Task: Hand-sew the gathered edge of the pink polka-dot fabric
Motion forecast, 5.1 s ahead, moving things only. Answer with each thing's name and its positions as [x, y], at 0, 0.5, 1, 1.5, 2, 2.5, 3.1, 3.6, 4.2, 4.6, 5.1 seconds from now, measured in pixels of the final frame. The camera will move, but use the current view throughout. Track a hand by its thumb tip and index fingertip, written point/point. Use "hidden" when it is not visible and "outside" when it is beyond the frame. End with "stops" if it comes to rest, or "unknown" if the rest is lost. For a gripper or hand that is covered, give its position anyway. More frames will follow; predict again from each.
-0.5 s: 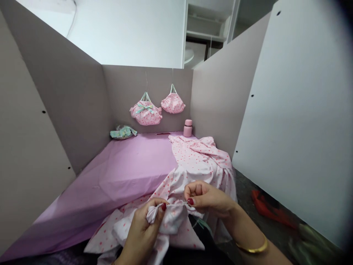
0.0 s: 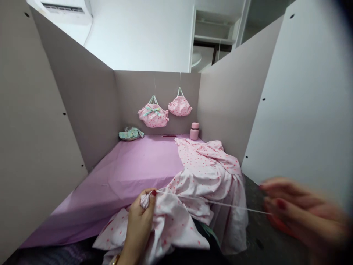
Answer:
pink polka-dot fabric: [175, 205] [171, 206] [173, 227] [167, 213] [172, 210] [173, 210] [181, 217] [182, 220] [180, 221] [180, 223] [180, 224]
sewing needle with white thread: [215, 193] [237, 181] [167, 200] [184, 197] [216, 205] [220, 230] [183, 205] [182, 208] stops
left hand: [158, 192]/[159, 195] [154, 191]/[157, 192] [159, 207]/[166, 198] [154, 196]/[159, 197] [158, 195]/[160, 197] [160, 197]/[163, 199] [177, 209]/[177, 212] [176, 207]/[177, 212] [176, 208]/[177, 210] [176, 211]/[180, 211] [175, 212]/[177, 216]

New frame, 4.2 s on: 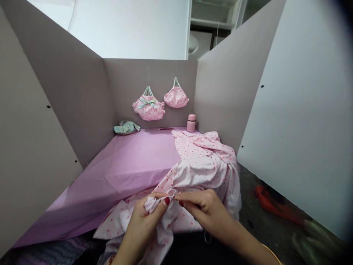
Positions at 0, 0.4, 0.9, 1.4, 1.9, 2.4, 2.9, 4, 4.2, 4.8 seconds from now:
pink polka-dot fabric: [174, 211] [175, 213] [175, 214] [175, 214] [174, 214] [173, 216] [174, 215] [168, 212] [166, 208] [168, 201]
sewing needle with white thread: [174, 199] [174, 199] [175, 200] [175, 200] [176, 203] [176, 205] [175, 203] [161, 194] [166, 194] [180, 191]
left hand: [170, 199]/[172, 200] [170, 202]/[175, 201] [170, 203]/[171, 206] [169, 203]/[171, 206] [172, 201]/[170, 206] [174, 203]/[172, 208] [174, 202]/[172, 206] [166, 194]/[164, 198] [163, 192]/[162, 196] [156, 188]/[158, 188]
right hand: [182, 203]/[169, 199] [181, 208]/[169, 197] [182, 207]/[169, 201] [182, 207]/[169, 202] [181, 208]/[171, 202] [181, 209]/[172, 206] [179, 204]/[175, 206] [167, 197]/[160, 201] [177, 202]/[169, 206] unknown

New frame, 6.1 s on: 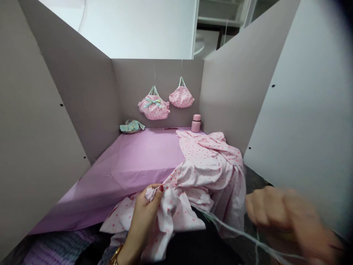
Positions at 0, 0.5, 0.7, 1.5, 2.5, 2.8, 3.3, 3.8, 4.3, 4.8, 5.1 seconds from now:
pink polka-dot fabric: [173, 202] [176, 208] [176, 208] [175, 209] [175, 209] stops
sewing needle with white thread: [189, 191] [179, 194] [179, 191] [176, 194] [176, 196] [176, 195] [177, 197] stops
left hand: [164, 188]/[165, 190] [173, 197]/[173, 200] [173, 196]/[173, 200] [172, 196]/[172, 198] [173, 196]/[173, 199] [173, 197]/[174, 200] [172, 197]/[172, 201] [173, 197]/[172, 202] stops

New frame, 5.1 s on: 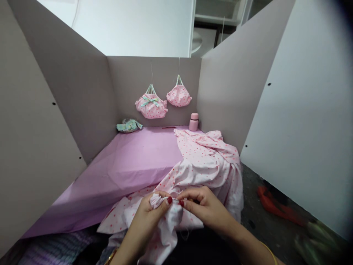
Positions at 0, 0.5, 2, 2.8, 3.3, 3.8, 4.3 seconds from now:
pink polka-dot fabric: [175, 211] [176, 213] [175, 212] [173, 213] [176, 202] [174, 200] [174, 203]
sewing needle with white thread: [176, 199] [177, 201] [175, 197] [168, 196] [213, 175] [227, 173] [178, 189]
left hand: [174, 197]/[173, 202] [175, 199]/[174, 205] [175, 198]/[174, 200] [173, 197]/[173, 201] [169, 193]/[172, 199] [162, 189]/[164, 189] [166, 191]/[169, 191]
right hand: [180, 203]/[171, 201] [179, 204]/[174, 204] [180, 196]/[176, 194] [173, 199]/[168, 198] [222, 171]/[220, 177] [230, 172]/[227, 173] [182, 190]/[179, 193]

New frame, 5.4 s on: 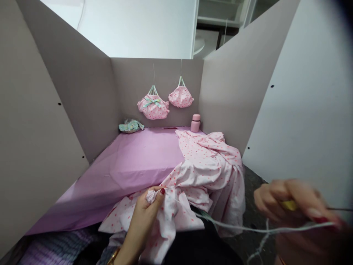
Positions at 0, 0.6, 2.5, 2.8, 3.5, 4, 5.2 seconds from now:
pink polka-dot fabric: [175, 202] [175, 202] [169, 200] [179, 200] [186, 201] [183, 203] [192, 199]
sewing needle with white thread: hidden [216, 203] hidden [195, 167] [195, 190] [200, 199] [227, 178]
left hand: [165, 191]/[167, 194] [166, 191]/[167, 195] [148, 186]/[146, 192] [166, 195]/[163, 199] [168, 195]/[163, 202] [165, 198]/[161, 205] [180, 199]/[175, 205]

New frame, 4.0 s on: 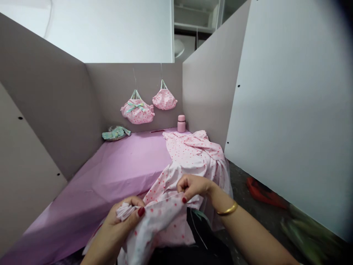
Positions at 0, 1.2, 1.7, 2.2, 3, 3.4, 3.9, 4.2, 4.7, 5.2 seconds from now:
pink polka-dot fabric: [165, 208] [176, 201] [165, 217] [165, 218] [167, 222] stops
sewing needle with white thread: [183, 200] [208, 175] [164, 204] [162, 207] [165, 211] [165, 211] [165, 210] [165, 209] [166, 212] [166, 212]
left hand: [145, 207]/[142, 215] [162, 204]/[157, 211] [158, 207]/[158, 212] [158, 207]/[158, 212] [162, 213]/[164, 218] [160, 211]/[160, 218] [161, 213]/[159, 222] [161, 211]/[160, 219] [161, 211]/[160, 217] [163, 211]/[160, 216]
right hand: [183, 205]/[184, 199] [204, 171]/[205, 172] [172, 205]/[164, 211] [172, 211]/[161, 219] [172, 217]/[161, 212] [172, 215]/[161, 214] [173, 214]/[161, 213] [172, 213]/[161, 214] [170, 214]/[164, 216] [171, 215]/[164, 216]

